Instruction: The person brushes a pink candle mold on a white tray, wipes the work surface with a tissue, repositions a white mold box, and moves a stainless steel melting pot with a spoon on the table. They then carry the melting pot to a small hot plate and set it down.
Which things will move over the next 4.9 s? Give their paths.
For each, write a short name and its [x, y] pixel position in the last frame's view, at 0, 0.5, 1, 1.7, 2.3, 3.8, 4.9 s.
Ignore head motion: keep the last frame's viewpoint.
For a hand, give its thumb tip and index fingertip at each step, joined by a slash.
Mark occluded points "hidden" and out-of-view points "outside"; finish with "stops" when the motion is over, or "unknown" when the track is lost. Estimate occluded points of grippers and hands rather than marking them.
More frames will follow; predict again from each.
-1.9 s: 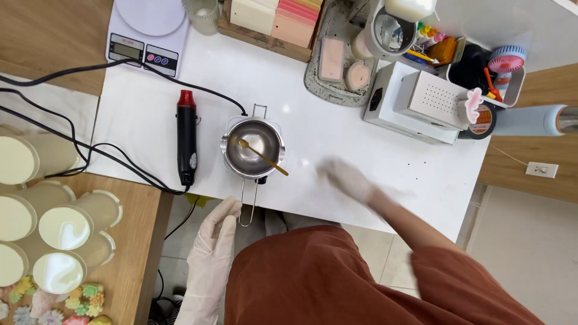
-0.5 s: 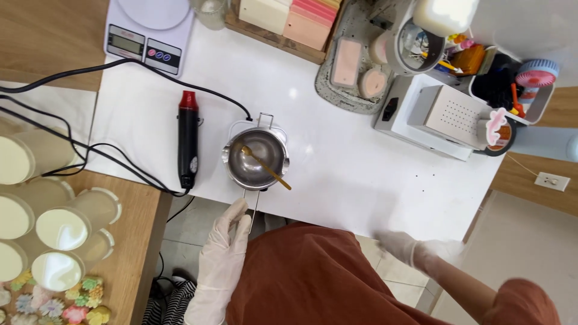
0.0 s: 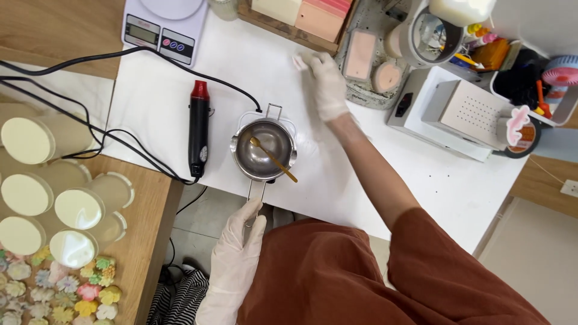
white tissue: [301, 62] [278, 93] [385, 230] [226, 35] [361, 204] hidden [349, 86]
steel melting pot with gold spoon: [264, 150] [264, 150] [264, 150] [264, 150] [264, 150] [269, 142] [314, 123]
small white hot plate: [263, 143] [263, 143] [263, 143] [263, 143] [263, 143] [267, 142] [302, 125]
left hand: [263, 224]/[257, 204] [265, 227]/[260, 207] [267, 221]/[263, 202] [243, 241]/[238, 223] [253, 223]/[248, 203] [235, 133]/[243, 133] [274, 146]/[278, 140]
right hand: [309, 66]/[303, 58] [277, 96]/[275, 95] [385, 235]/[376, 232] [233, 38]/[221, 28] [357, 206]/[359, 203] [304, 131]/[297, 129] [349, 97]/[341, 96]

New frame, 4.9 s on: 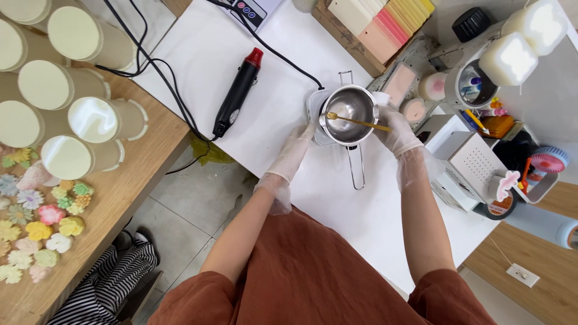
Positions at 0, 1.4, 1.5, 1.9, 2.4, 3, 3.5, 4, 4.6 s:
white tissue: [380, 98] [273, 64] [281, 54] [271, 44] [214, 35] [206, 145] [169, 73] [245, 96] [227, 170]
black and red heat gun: [238, 92] [192, 54] [189, 55] [173, 54] [118, 50] [97, 93] [109, 102] [132, 95] [151, 90]
left hand: [311, 123]/[308, 124] [207, 85]/[195, 88] [205, 88]/[195, 92] [191, 90]/[178, 89] [158, 95]/[138, 88] [143, 133]/[120, 128] [150, 140]/[127, 135] [164, 137]/[143, 127] [171, 135]/[155, 122]
right hand: [377, 108]/[370, 105] [277, 74]/[280, 56] [284, 62]/[288, 47] [270, 54]/[272, 39] [218, 47]/[210, 30] [214, 143]/[207, 139] [181, 78]/[160, 73] [255, 101]/[244, 96] [238, 179]/[219, 169]

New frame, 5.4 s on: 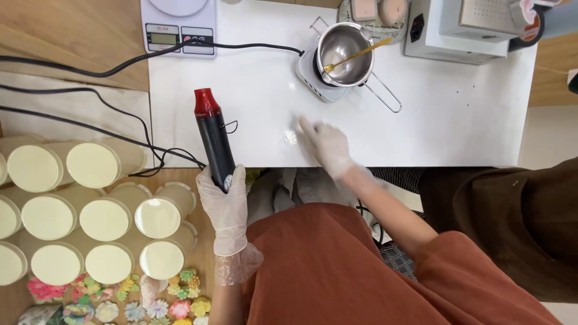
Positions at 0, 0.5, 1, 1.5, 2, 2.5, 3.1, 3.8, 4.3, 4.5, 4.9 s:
white tissue: [303, 125] [380, 141] [282, 120] [441, 125] [420, 123] [321, 143] [430, 83] [354, 53] [347, 66] [345, 77] [343, 85]
steel melting pot with gold spoon: [345, 55] [345, 55] [345, 55] [345, 55] [345, 55] [345, 55] [345, 55] [342, 57] [331, 59] [328, 61] [324, 58]
black and red heat gun: [215, 139] [222, 141] [230, 126] [216, 118] [203, 116] [200, 118] [195, 125] stops
left hand: [241, 168]/[220, 165] [248, 169]/[229, 166] [254, 155]/[237, 154] [241, 137]/[220, 141] [235, 137]/[208, 142] [237, 129]/[187, 135] [320, 142]/[303, 134] [325, 111]/[326, 103] [294, 99]/[301, 95] [283, 96]/[292, 94] [276, 89]/[281, 91]
right hand: [315, 138]/[301, 117] [378, 147]/[381, 141] [290, 129]/[283, 110] [437, 132]/[446, 120] [421, 137]/[426, 115] [338, 148]/[317, 133] [433, 90]/[429, 86] [359, 50]/[349, 47] [352, 59]/[343, 58] [350, 71]/[343, 70] [351, 80]/[341, 79]

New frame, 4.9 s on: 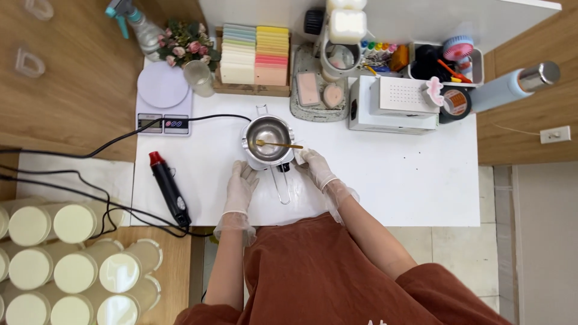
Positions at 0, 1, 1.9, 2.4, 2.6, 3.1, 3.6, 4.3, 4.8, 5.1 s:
white tissue: [300, 156] [342, 140] [368, 137] [382, 143] [386, 146] [377, 164] [361, 147] [365, 135] [354, 136] [352, 137]
steel melting pot with gold spoon: [269, 140] [281, 137] stops
small white hot plate: [269, 150] [285, 141] stops
left hand: [236, 162]/[247, 161] [338, 142]/[338, 131] [341, 137]/[332, 111] [381, 161]/[378, 145] [377, 162]/[374, 155] [373, 160]/[372, 170] [351, 150]/[353, 147] [340, 140]/[322, 123] [349, 137]/[345, 115] [346, 138]/[350, 125]
right hand: [305, 152]/[299, 150] [347, 158]/[354, 138] [388, 139]/[381, 137] [394, 137]/[383, 133] [398, 135]/[387, 129] [388, 141]/[380, 130] [359, 161]/[370, 135] [395, 135]/[390, 125] [384, 138]/[378, 124] [366, 144]/[368, 120]

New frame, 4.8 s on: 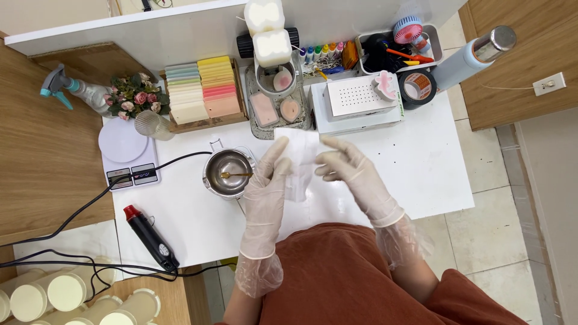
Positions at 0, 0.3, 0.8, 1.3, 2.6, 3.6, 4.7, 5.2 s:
white tissue: [297, 161] [296, 162] [303, 169] [304, 179] [303, 188] [296, 165] [305, 173] [293, 176]
left hand: [288, 165]/[282, 142] [286, 166]/[289, 151] [301, 181]/[294, 161] [298, 183]/[291, 170] [294, 178]/[293, 175] [288, 164]/[291, 161] [291, 183]/[293, 175] [292, 183]/[274, 159]
right hand: [328, 156]/[324, 140] [311, 166]/[313, 139] [320, 169]/[314, 150] [316, 180]/[313, 162] [316, 170]/[315, 172] [303, 162]/[306, 164] [322, 161]/[308, 160] [305, 173]/[308, 172]

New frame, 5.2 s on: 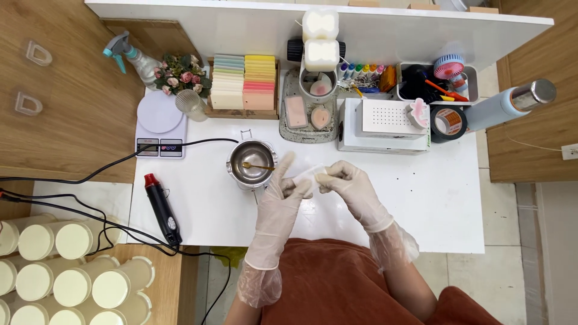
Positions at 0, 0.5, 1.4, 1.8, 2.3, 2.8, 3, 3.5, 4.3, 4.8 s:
white tissue: [309, 178] [319, 185] [322, 195] [311, 196] [280, 189] [267, 130] [272, 102] [273, 92] [274, 93] [269, 90]
left hand: [308, 184]/[295, 159] [313, 174]/[316, 175] [316, 179]/[321, 183] [301, 182]/[311, 197] [261, 193]/[259, 185] [216, 176]/[214, 164] [190, 178]/[192, 168] [194, 175]/[195, 166] [207, 177]/[207, 167] [209, 176]/[208, 167]
right hand: [321, 177]/[323, 177] [327, 180]/[325, 184] [320, 179]/[323, 192] [312, 177]/[318, 195] [280, 194]/[281, 187] [262, 137]/[268, 145] [268, 101]/[281, 104] [266, 94]/[279, 93] [270, 99]/[279, 98] [264, 93]/[274, 95]

